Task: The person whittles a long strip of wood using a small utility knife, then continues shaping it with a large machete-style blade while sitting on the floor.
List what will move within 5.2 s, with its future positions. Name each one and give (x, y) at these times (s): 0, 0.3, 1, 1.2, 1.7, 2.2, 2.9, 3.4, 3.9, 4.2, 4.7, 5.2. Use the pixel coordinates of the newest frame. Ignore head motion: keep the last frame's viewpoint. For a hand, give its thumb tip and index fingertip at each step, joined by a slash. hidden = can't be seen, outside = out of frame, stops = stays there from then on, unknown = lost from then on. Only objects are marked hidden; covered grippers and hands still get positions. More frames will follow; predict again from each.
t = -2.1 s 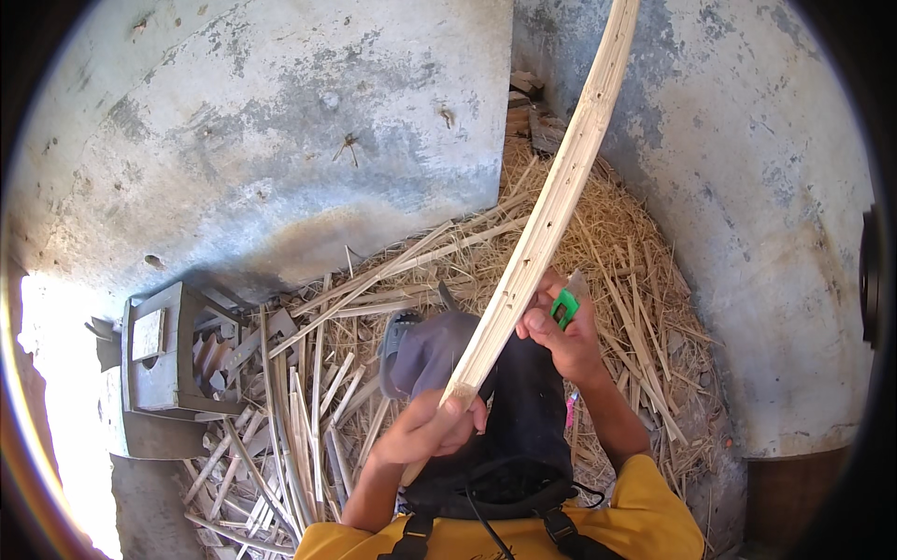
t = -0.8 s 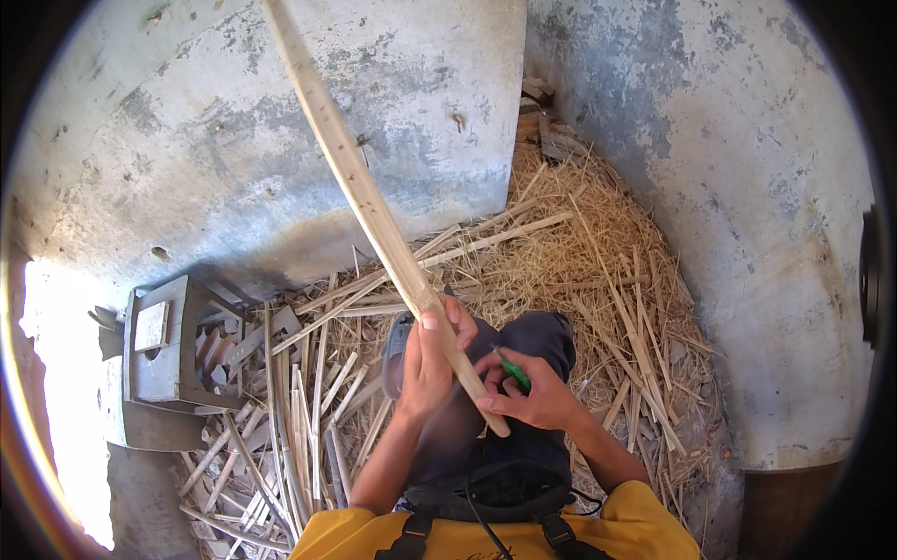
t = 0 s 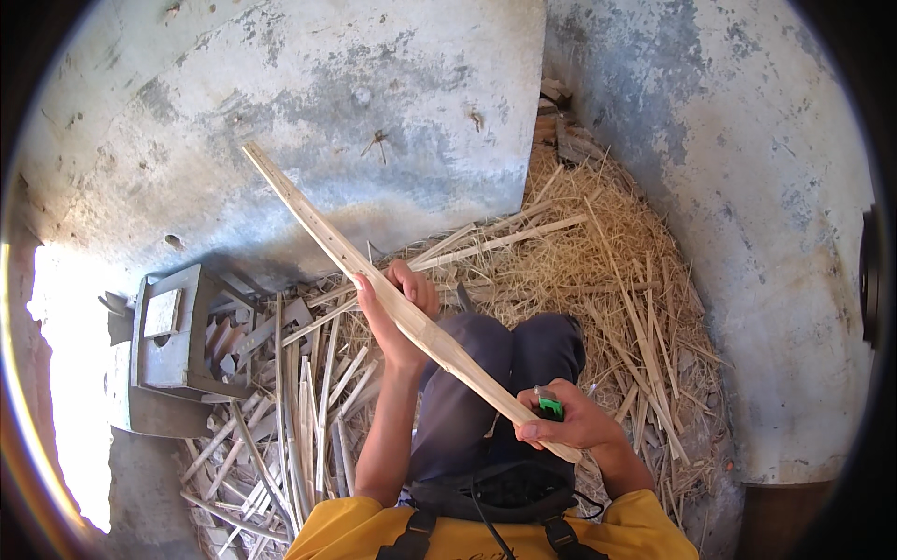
long pale wood strip: (392, 301) (411, 326) (411, 342) (412, 341) (442, 208) (438, 198) (533, 220) (531, 223) (519, 218) (571, 261) (518, 219) (531, 232)
green utility knife: (548, 406) (581, 406) (588, 406) (584, 404) (544, 390) (559, 359) (523, 348) (518, 351) (509, 340) (627, 232) (524, 347) (516, 346)
left hand: (342, 276)/(407, 299) (296, 282)/(371, 274) (294, 272)/(338, 282) (290, 277)/(342, 268) (493, 366)/(497, 342) (459, 355)/(449, 339) (480, 370)/(475, 352) (474, 377)/(466, 357) (461, 377)/(457, 365) (471, 409)/(462, 395) (453, 377)/(450, 375) (463, 388)/(455, 374)
right hand: (519, 434)/(519, 434) (554, 437)/(558, 432) (569, 441)/(576, 434) (559, 437)/(570, 431) (507, 401)/(512, 392) (545, 370)/(536, 344) (512, 365)/(519, 328) (511, 364)/(517, 329) (510, 345)/(515, 315) (619, 229)/(621, 221) (512, 354)/(525, 329) (506, 359)/(517, 330)

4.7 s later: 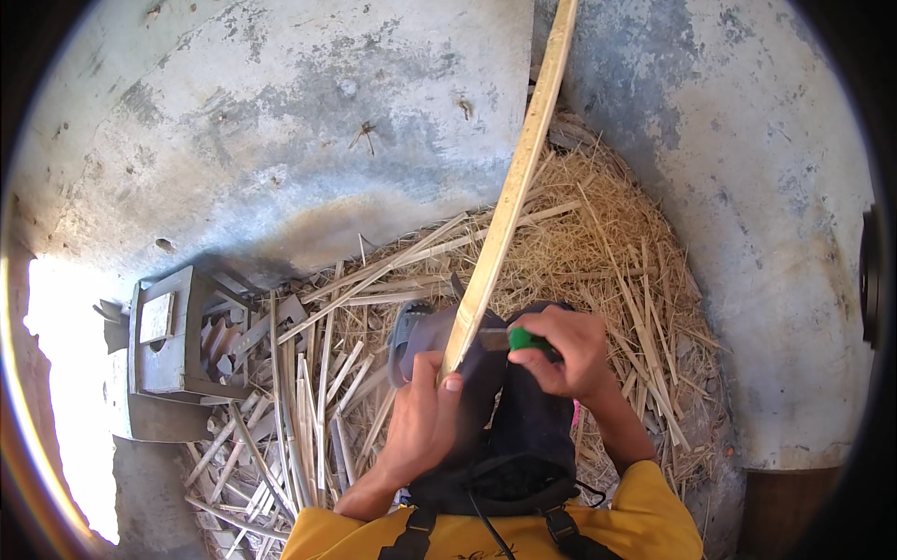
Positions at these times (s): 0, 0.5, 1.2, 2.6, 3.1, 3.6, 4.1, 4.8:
long pale wood strip: (512, 207) (526, 220) (542, 249) (548, 240) (521, 226) (525, 227) (521, 227) (531, 252)
green utility knife: (521, 339) (513, 338) (599, 232) (555, 298) (504, 352) (500, 353) (499, 348) (560, 269)
left hand: (449, 372)/(447, 369) (461, 383)/(451, 368) (457, 412)/(449, 399) (476, 361)/(453, 350) (471, 363)/(470, 353) (472, 379)/(464, 361) (466, 374)/(455, 355) (461, 397)/(456, 389)
right hand: (510, 347)/(522, 321) (503, 352)/(514, 322) (578, 236)/(581, 224) (533, 311)/(532, 288) (492, 365)/(500, 337) (489, 365)/(499, 338) (487, 361)/(499, 331) (557, 273)/(561, 261)

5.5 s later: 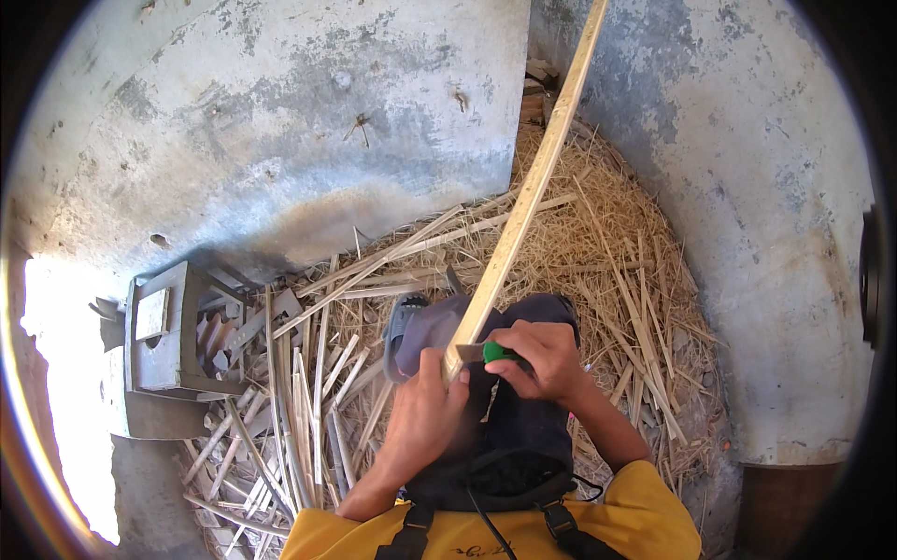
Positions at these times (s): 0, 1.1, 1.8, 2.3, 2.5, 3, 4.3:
long pale wood strip: (519, 224) (512, 224) (502, 216) (495, 259) (508, 289) (494, 244) (513, 225)
green utility knife: (493, 353) (491, 345) (484, 333) (526, 252) (597, 182) (549, 266) (486, 364)
left hand: (459, 375)/(445, 358) (456, 378)/(445, 366) (445, 375)/(434, 370) (447, 406)/(434, 396) (444, 428)/(427, 414) (449, 389)/(425, 374) (459, 389)/(439, 360)
right hand: (486, 362)/(496, 339) (482, 355)/(493, 329) (474, 343)/(487, 319) (532, 243)/(535, 230) (591, 182)/(584, 182) (531, 268)/(518, 253) (477, 376)/(486, 351)

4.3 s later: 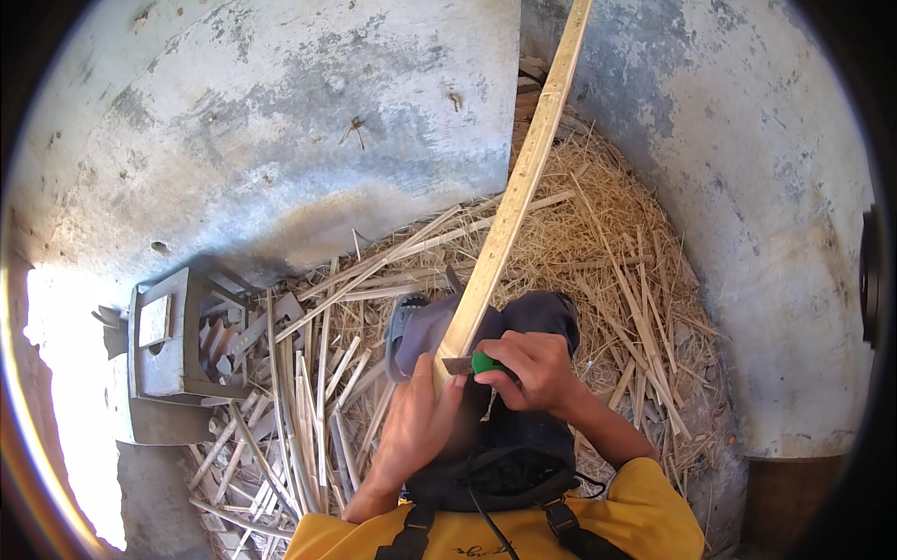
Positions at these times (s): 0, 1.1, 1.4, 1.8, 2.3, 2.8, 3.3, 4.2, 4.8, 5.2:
long pale wood strip: (506, 224) (476, 223) (472, 247) (481, 276) (472, 286) (482, 283) (504, 311) (484, 223) stops
green utility knife: (482, 363) (476, 343) (496, 286) (533, 223) (525, 212) (541, 207) (640, 188) (500, 321) (471, 346) (474, 349)
left hand: (457, 388)/(436, 359) (448, 378)/(425, 362) (450, 392)/(426, 377) (444, 411)/(426, 391) (435, 416)/(425, 407) (438, 415)/(422, 404) (423, 437)/(407, 438) (437, 358)/(443, 376) (444, 361)/(442, 362) (446, 369)/(437, 342)
right hand: (474, 375)/(482, 350) (467, 354)/(478, 331) (492, 292)/(500, 274) (524, 228)/(530, 221) (526, 215)/(520, 221) (535, 212)/(539, 208) (621, 180)/(614, 190) (494, 331)/(503, 307) (467, 360)/(472, 334) (469, 361)/(471, 332)

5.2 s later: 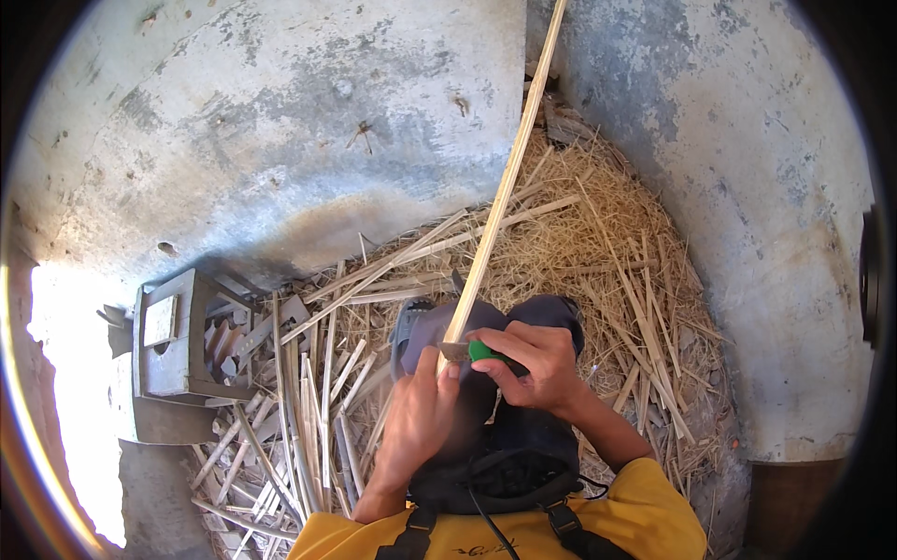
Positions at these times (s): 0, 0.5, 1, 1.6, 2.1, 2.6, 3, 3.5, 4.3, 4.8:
long pale wood strip: (492, 227) (491, 225) (481, 228) (484, 256) (516, 313) (478, 262) (486, 253) (484, 234) (486, 240) (507, 299)
green utility knife: (481, 351) (479, 350) (481, 333) (509, 271) (616, 191) (586, 212) (511, 319) (475, 355) (478, 338) (592, 185)
left hand: (452, 371)/(444, 344) (453, 375)/(441, 345) (446, 382)/(432, 368) (446, 401)/(433, 399) (442, 439)/(431, 426) (418, 391)/(433, 425) (431, 373)/(449, 410) (437, 371)/(449, 400) (436, 379)/(446, 407) (439, 424)/(439, 449)
right hand: (476, 363)/(478, 334) (473, 362)/(477, 333) (475, 347)/(480, 317) (502, 279)/(510, 259) (595, 177)/(595, 174) (586, 225)/(583, 219) (513, 331)/(512, 311) (472, 369)/(474, 340) (474, 350)/(479, 321) (583, 190)/(580, 187)

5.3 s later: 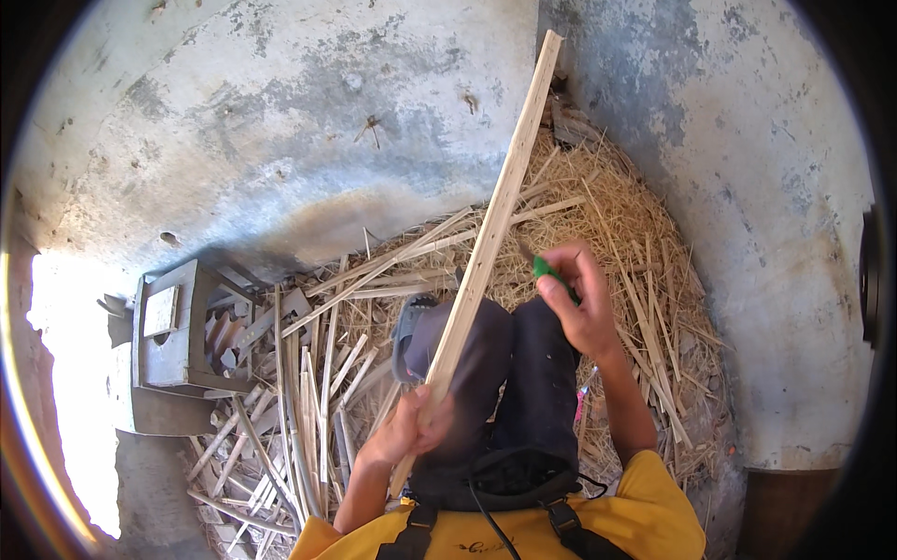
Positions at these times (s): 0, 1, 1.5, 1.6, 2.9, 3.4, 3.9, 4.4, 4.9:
long pale wood strip: (485, 259) (511, 224) (507, 226) (505, 225) (486, 245) (475, 260) (470, 264) (454, 266) (488, 239)
green utility knife: (545, 270) (495, 350) (490, 350) (488, 349) (499, 301) (500, 277) (497, 265) (601, 231) (582, 238)
left hand: (424, 384)/(436, 417) (457, 367)/(455, 372) (453, 371)/(458, 386) (450, 372)/(454, 389) (433, 388)/(433, 403) (429, 396)/(429, 411) (429, 406)/(426, 407) (405, 408)/(421, 438) (421, 368)/(440, 413)
right hand: (541, 280)/(544, 262) (488, 360)/(492, 341) (484, 359)/(490, 338) (482, 358)/(489, 337) (486, 315)/(493, 297) (491, 288)/(499, 274) (492, 272)/(498, 261) (604, 203)/(584, 208) (582, 243)/(573, 233)

